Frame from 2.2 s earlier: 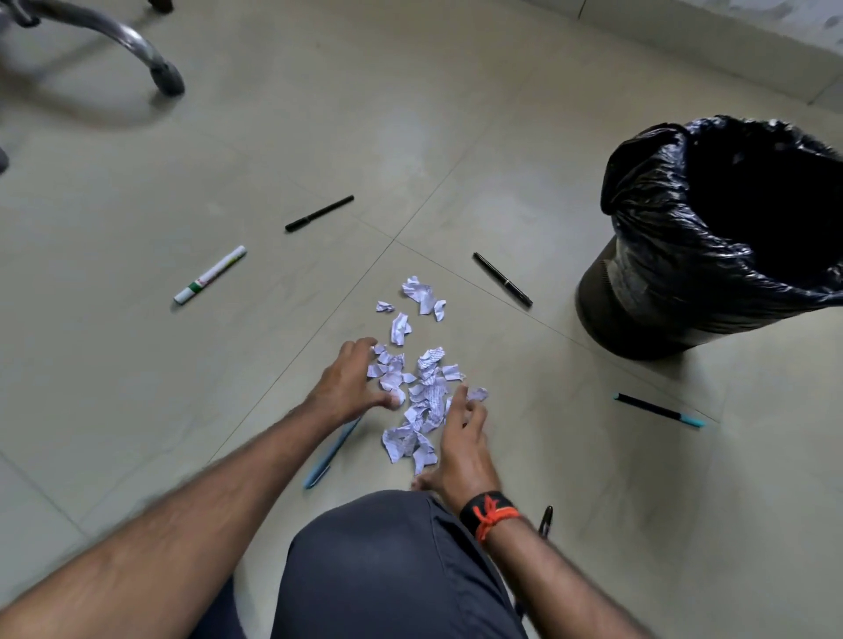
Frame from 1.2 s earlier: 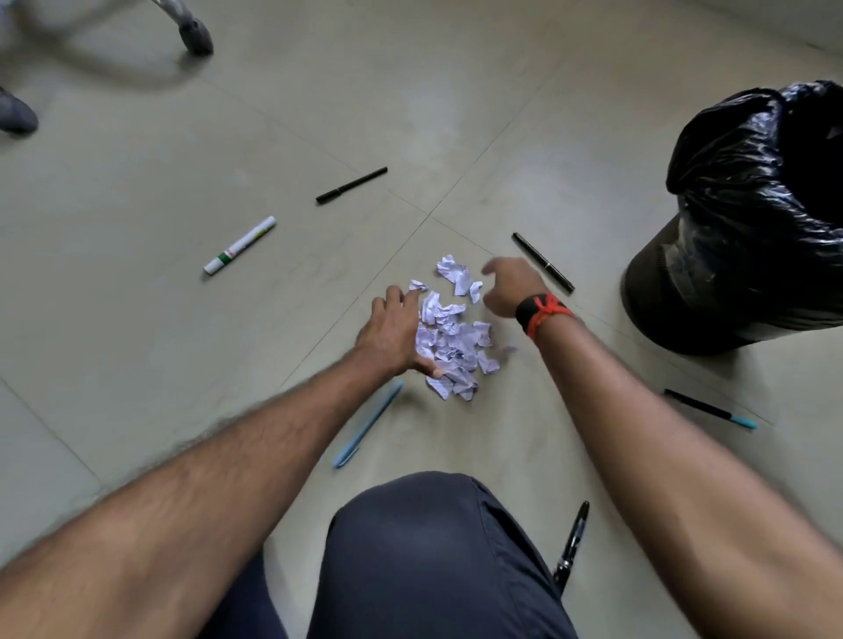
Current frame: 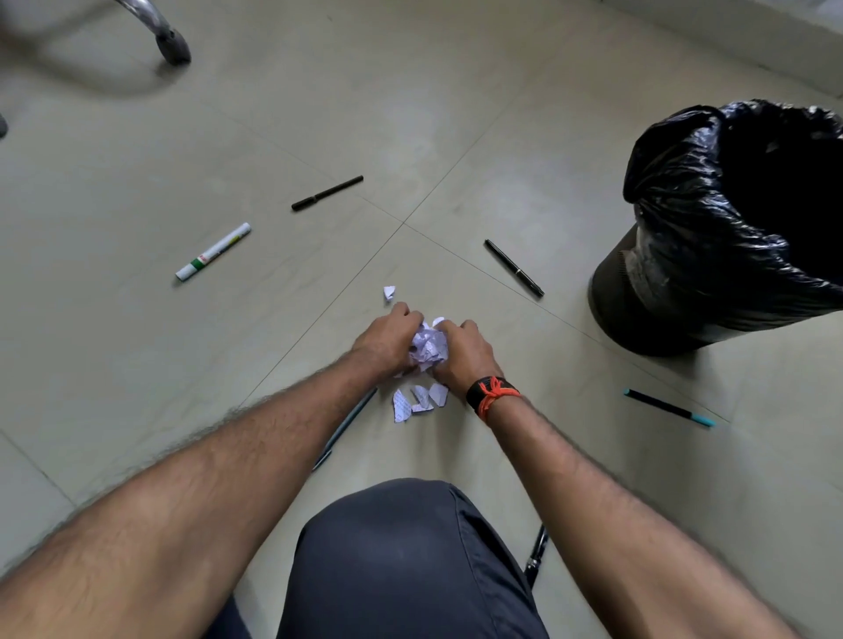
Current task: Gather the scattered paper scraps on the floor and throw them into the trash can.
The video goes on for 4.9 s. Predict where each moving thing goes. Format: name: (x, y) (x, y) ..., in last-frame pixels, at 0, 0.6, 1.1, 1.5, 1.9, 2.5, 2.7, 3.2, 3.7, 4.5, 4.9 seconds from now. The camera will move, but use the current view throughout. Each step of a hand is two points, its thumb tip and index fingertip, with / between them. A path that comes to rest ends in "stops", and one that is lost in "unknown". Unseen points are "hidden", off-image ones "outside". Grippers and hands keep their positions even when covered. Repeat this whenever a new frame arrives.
crumpled white paper scraps: (428, 347) (443, 309) (627, 174) (809, 177) (763, 245) stops
small bunch of white paper scraps: (418, 401) (418, 401) (418, 401) (418, 401) (418, 401) (418, 401) (418, 401) (410, 358) (404, 370) (420, 370) (424, 377)
left hand: (419, 365)/(415, 328) (390, 304)/(419, 294) (569, 174)/(604, 170) (794, 141)/(805, 126) (813, 169)/(818, 126) (463, 279)/(476, 271) (384, 328)/(389, 286) (380, 364)/(390, 318) (385, 349)/(408, 337) (401, 387)/(402, 342) (412, 373)/(413, 363)
right hand: (431, 362)/(437, 336) (476, 333)/(482, 332) (665, 185)/(688, 188) (834, 206)/outside (825, 208)/outside (504, 294)/(504, 283) (432, 422)/(462, 356) (414, 389)/(418, 353) (408, 387)/(408, 363) (423, 401)/(423, 354) (437, 386)/(427, 377)

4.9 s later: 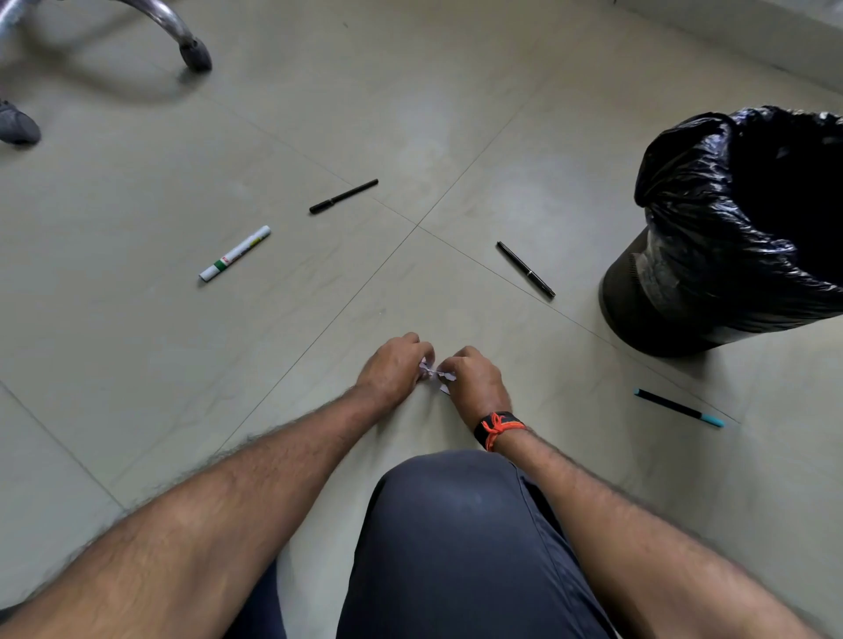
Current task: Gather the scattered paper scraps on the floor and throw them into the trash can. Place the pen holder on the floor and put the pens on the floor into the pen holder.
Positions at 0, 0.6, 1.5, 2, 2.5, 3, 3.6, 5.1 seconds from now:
small bunch of white paper scraps: (439, 375) (499, 345) outside hidden hidden hidden hidden hidden
left hand: (426, 371)/(427, 362) (442, 340)/(446, 339) (820, 169)/(825, 153) outside unknown
right hand: (450, 384)/(441, 375) (495, 345)/(487, 342) (819, 233)/outside outside unknown

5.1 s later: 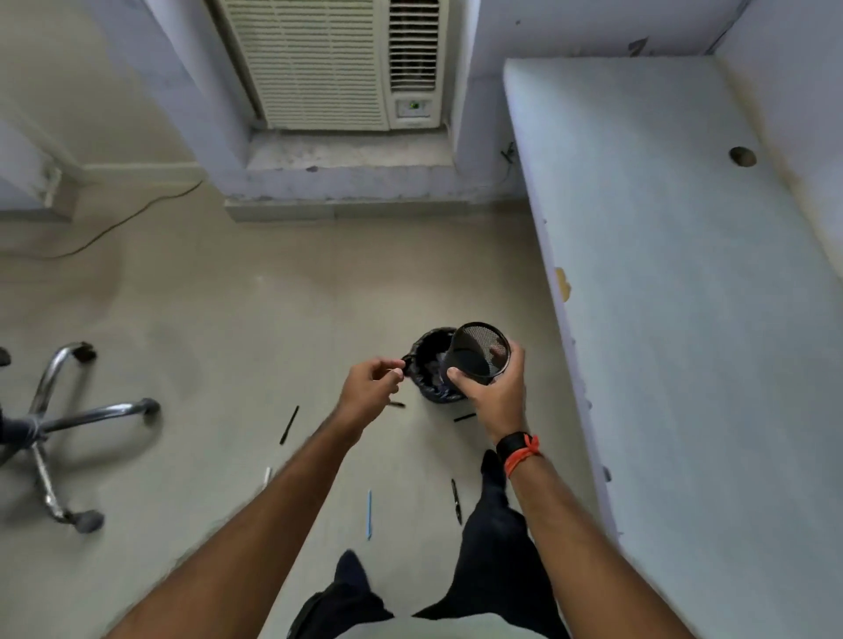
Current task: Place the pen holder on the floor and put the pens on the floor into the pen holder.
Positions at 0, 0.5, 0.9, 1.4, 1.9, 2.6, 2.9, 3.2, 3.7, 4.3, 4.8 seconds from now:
black mesh pen holder: (476, 356) (342, 453) (366, 453) (379, 439) stops
light blue pen: (369, 515) (369, 515) (369, 515) (369, 515) (366, 511) (405, 475) (402, 458) (389, 437) (367, 437) (370, 431) (376, 428)
glossy black pen: (456, 501) (456, 501) (456, 501) (456, 501) (456, 501) (448, 488) (439, 452) (420, 425) (391, 434) (382, 438) (381, 426)
left hand: (398, 375)/(406, 369) (279, 476)/(285, 469) (343, 474)/(347, 468) (357, 476)/(359, 474) (373, 515)/(364, 511) (402, 477)/(403, 473) (405, 458)/(402, 455) (387, 436)/(383, 430) (367, 434)/(364, 428) (369, 436)/(364, 422) (314, 460)/(312, 460)
right hand: (448, 373)/(493, 340) (329, 472)/(361, 433) (355, 463)/(379, 440) (369, 447)/(389, 427) (376, 463)/(401, 438) (447, 496)/(453, 494) (437, 461)/(434, 464) (421, 431)/(423, 432) (392, 436)/(390, 434) (380, 435)/(379, 425) (311, 445)/(310, 442)

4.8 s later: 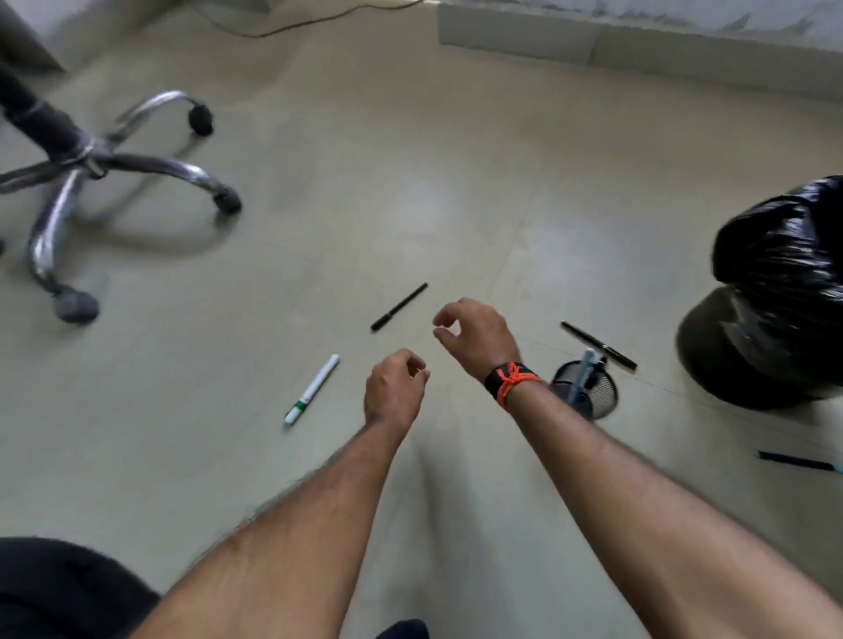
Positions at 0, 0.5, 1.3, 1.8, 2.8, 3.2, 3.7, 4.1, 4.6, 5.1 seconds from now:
white marker with green band: (311, 390) (319, 383) (367, 348) (541, 336) (511, 350) (503, 353) stops
slim black pen: (399, 307) (403, 304) (413, 320) (610, 315) hidden hidden (541, 367) stops
black pen with silver trim: (598, 345) (598, 345) (598, 345) (598, 345) (598, 345) (598, 345) (598, 345) (634, 350) (711, 328) (827, 314)
black pen with turquoise cap: (800, 461) (800, 461) (800, 461) (800, 461) (800, 461) (802, 464) (758, 462) (671, 415) (677, 400) (637, 342)
left hand: (426, 370)/(423, 369) (309, 408)/(300, 401) (360, 345)/(353, 359) (583, 324)/(559, 332) (656, 357)/(648, 333) (692, 381)/(692, 373) (702, 378)/(708, 378) (622, 369)/(634, 352) (638, 330)/(636, 323) (632, 292)/(626, 281)
right hand: (439, 329)/(437, 324) (411, 339)/(382, 314) (417, 329)/(412, 325) (638, 299)/(656, 292) (667, 375)/(670, 386) (809, 444)/(793, 461) (779, 442)/(767, 460) (712, 406)/(694, 417) (715, 395)/(709, 403) (676, 345)/(723, 307)

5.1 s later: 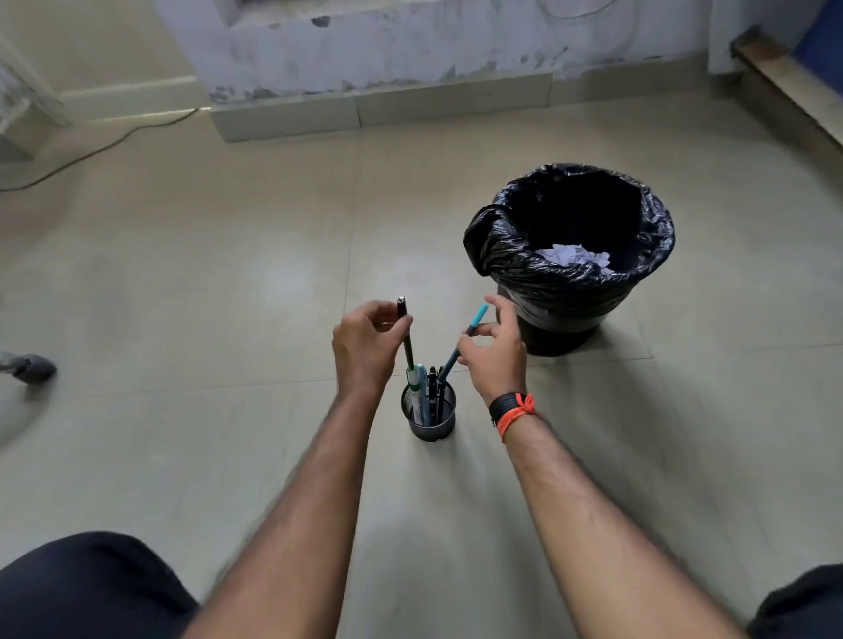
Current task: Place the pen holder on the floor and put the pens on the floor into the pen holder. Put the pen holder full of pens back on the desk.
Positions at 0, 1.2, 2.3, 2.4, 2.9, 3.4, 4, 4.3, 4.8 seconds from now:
black pen with silver trim: (406, 335) outside stops
black pen with turquoise cap: (464, 341) (434, 370) stops
left hand: (409, 318)/(403, 311) (399, 425)/(401, 392) unknown
right hand: (463, 343)/(479, 301) (439, 434)/(451, 390) unknown

